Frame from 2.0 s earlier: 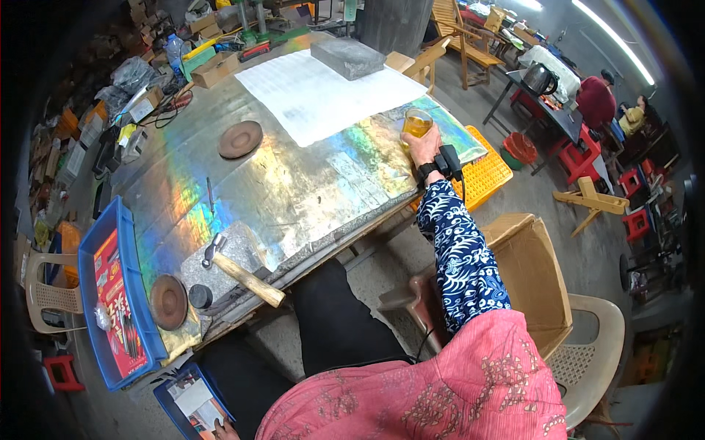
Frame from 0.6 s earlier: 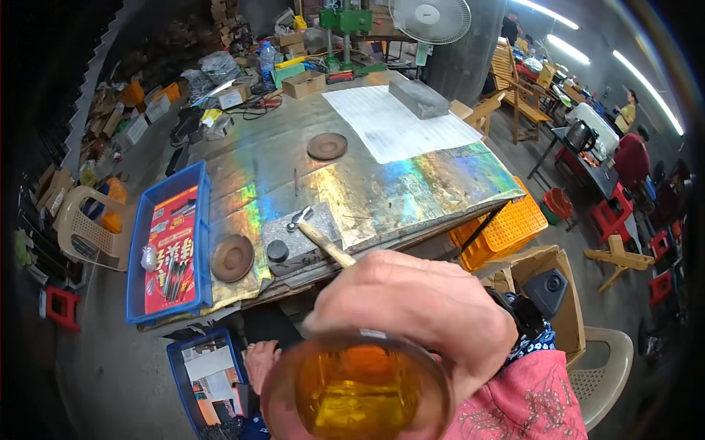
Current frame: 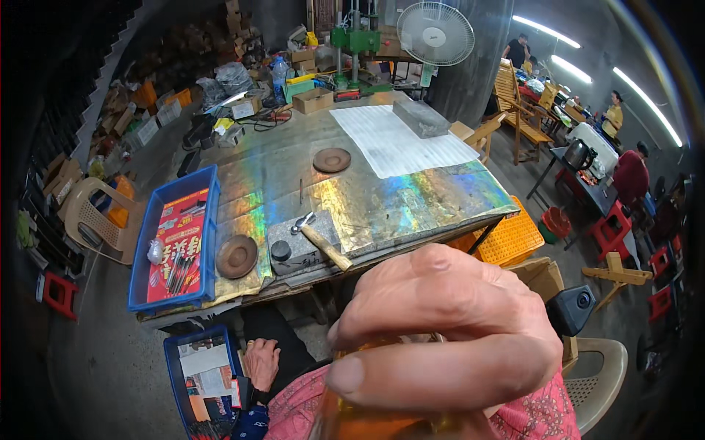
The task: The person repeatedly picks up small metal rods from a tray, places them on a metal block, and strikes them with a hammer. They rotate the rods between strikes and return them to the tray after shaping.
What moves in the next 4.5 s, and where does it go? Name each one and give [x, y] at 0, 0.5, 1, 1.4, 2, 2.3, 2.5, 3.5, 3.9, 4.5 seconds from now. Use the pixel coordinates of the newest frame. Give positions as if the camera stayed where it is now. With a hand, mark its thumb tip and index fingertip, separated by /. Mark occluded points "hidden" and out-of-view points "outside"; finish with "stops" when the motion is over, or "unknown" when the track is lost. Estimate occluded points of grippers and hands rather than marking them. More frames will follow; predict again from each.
glass cup of amber tea: [386, 418] outside outside outside [468, 439] outside outside [441, 181] [469, 189] [461, 192]
left hand: [278, 350]/[275, 343] [279, 351]/[276, 344] [278, 351]/[275, 344] [277, 351]/[274, 345] [277, 351]/[275, 344] [277, 351]/[274, 345] [276, 351]/[274, 345] [277, 350]/[276, 342] [273, 345]/[273, 338] [220, 310]/[220, 304]
right hand: [374, 421]/[337, 371] outside outside/[389, 425] outside/[400, 356] outside/[421, 436] outside/[428, 424] outside/[419, 427] [432, 190]/[448, 180] [458, 192]/[479, 186] [447, 194]/[463, 185]

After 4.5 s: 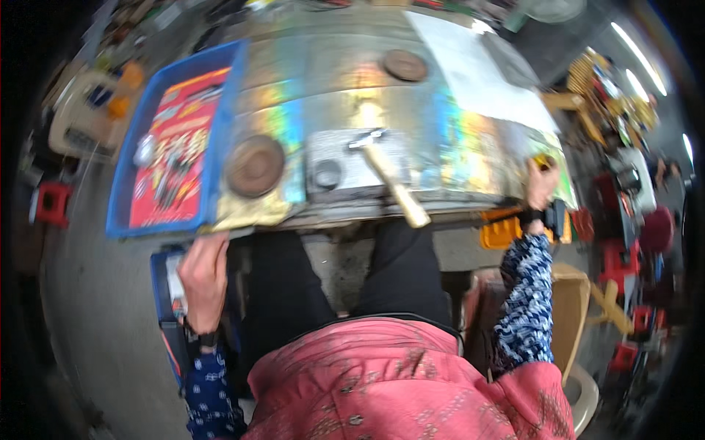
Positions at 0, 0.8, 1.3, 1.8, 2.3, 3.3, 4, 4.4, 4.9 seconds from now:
thin red metal rod: hidden hidden hidden hidden [177, 168] [186, 151] [305, 201] [302, 207] [302, 209]
left hand: [223, 245]/[223, 237] [184, 187]/[182, 185] [176, 191]/[172, 185] [173, 185]/[168, 183] [172, 178]/[170, 178] [209, 171]/[209, 159] [312, 210]/[319, 194] [307, 214]/[315, 197] [317, 220]/[318, 203]
right hand: [527, 156]/[544, 155] [458, 149]/[459, 141] [464, 154]/[464, 150] [427, 121]/[430, 116] [418, 108]/[424, 116] [448, 145]/[445, 141] [368, 240]/[366, 223] [367, 242]/[368, 230] [364, 240]/[367, 232]

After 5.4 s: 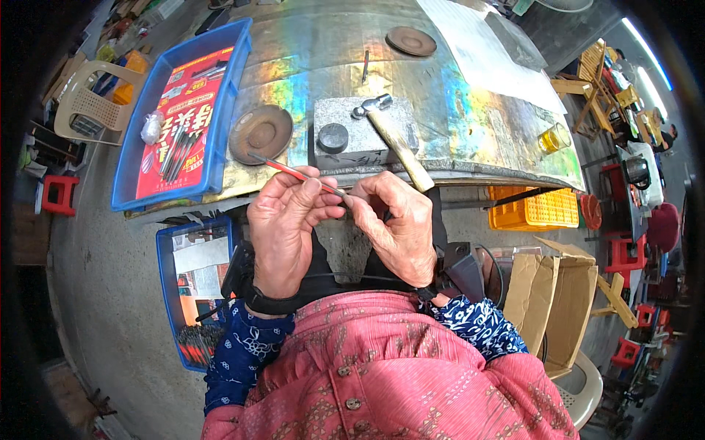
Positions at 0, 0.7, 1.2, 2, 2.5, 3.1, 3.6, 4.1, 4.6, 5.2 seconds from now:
wooden-handled ball-peen hammer: [394, 141] [394, 141] [388, 137] [389, 135] [415, 114] [450, 57] [442, 54] [430, 75] [409, 125] [396, 132]
thin red metal rod: [297, 175] [285, 131] [300, 112] [318, 115] [340, 114] [347, 111] [346, 113] [345, 110] [266, 107] [272, 126]
left hand: [307, 182]/[314, 169] [300, 138]/[302, 127] [315, 123]/[315, 117] [326, 128]/[324, 119] [339, 124]/[338, 114] [344, 125]/[341, 112] [344, 125]/[341, 113] [340, 122]/[340, 112] [283, 119]/[284, 110] [263, 137]/[261, 139]
right hand: [352, 203]/[359, 194] [377, 166]/[385, 157] [399, 169]/[406, 152] [401, 172]/[410, 146] [434, 147]/[436, 129] [479, 132]/[483, 92] [483, 124]/[483, 81] [463, 124]/[460, 101] [432, 157]/[435, 131] [415, 169]/[418, 135]

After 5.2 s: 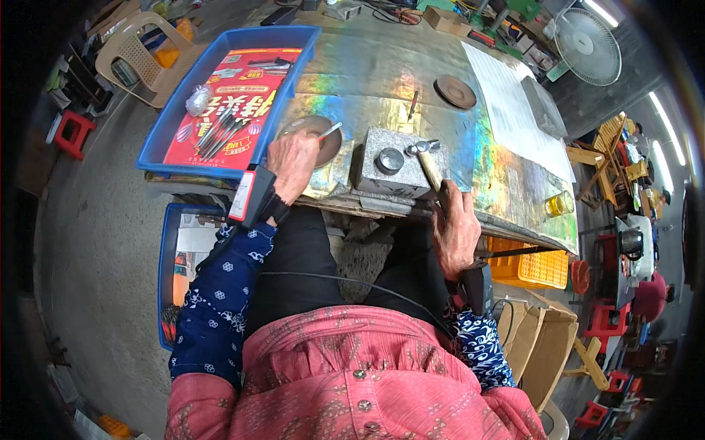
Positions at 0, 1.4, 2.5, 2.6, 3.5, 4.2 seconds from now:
thin red metal rod: hidden hidden [210, 105] [222, 101] [369, 127] [361, 155]
left hand: [309, 144]/[306, 145] [218, 150]/[212, 145] [215, 112]/[214, 110] [228, 106]/[229, 99] [372, 139]/[373, 132] [369, 162]/[376, 157]
right hand: [438, 208]/[449, 179] [458, 184]/[465, 171] [452, 134]/[457, 139] [453, 133]/[458, 137] [463, 166]/[461, 164] [408, 199]/[407, 184]

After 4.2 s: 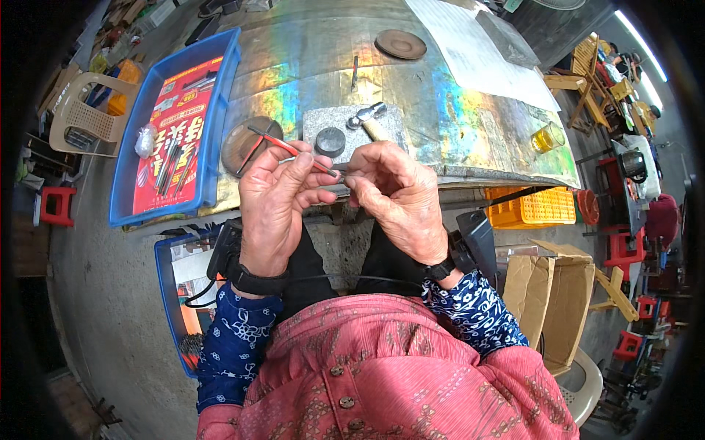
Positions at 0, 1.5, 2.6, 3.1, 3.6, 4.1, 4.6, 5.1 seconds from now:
wooden-handled ball-peen hammer: [378, 133] [378, 133] [384, 143] [408, 104] [453, 66] [512, 35] [398, 103] [394, 134]
thin red metal rod: [291, 150] [291, 157] [306, 116] [328, 126] [334, 126] [334, 125] [331, 119] [251, 143]
left hand: [300, 154]/[308, 145] [306, 164]/[309, 153] [320, 129]/[321, 124] [330, 135]/[326, 127] [334, 137]/[329, 126] [334, 136]/[329, 125] [326, 132]/[325, 123] [256, 159]/[249, 142]
right hand: [354, 180]/[350, 164] [344, 184]/[350, 178] [400, 178]/[406, 147] [439, 155]/[446, 124] [453, 148]/[460, 94] [482, 126]/[485, 70] [433, 144]/[431, 116] [418, 167]/[417, 135]

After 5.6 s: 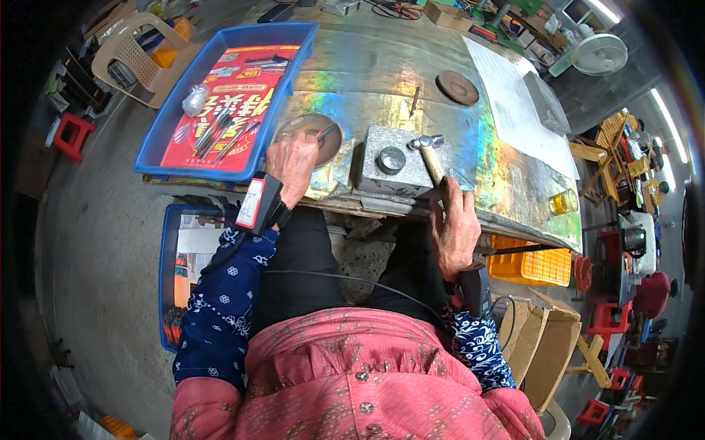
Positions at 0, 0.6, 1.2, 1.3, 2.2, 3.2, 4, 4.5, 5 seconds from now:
thin red metal rod: hidden hidden hidden hidden [245, 106] [290, 121] [325, 130] [358, 152] [369, 162]
left hand: [305, 149]/[306, 147] [219, 134]/[221, 132] [216, 141]/[215, 138] [218, 143]/[214, 138] [245, 113]/[245, 104] [286, 131]/[288, 122] [329, 141]/[333, 134] [365, 160]/[367, 154] [376, 169]/[381, 163]
right hand: [438, 209]/[450, 176] [438, 206]/[450, 177] [466, 183]/[471, 176] [472, 177]/[476, 172] [498, 160]/[499, 154] [482, 149]/[486, 151] [495, 159]/[494, 159] [477, 176]/[475, 166] [428, 203]/[424, 198]

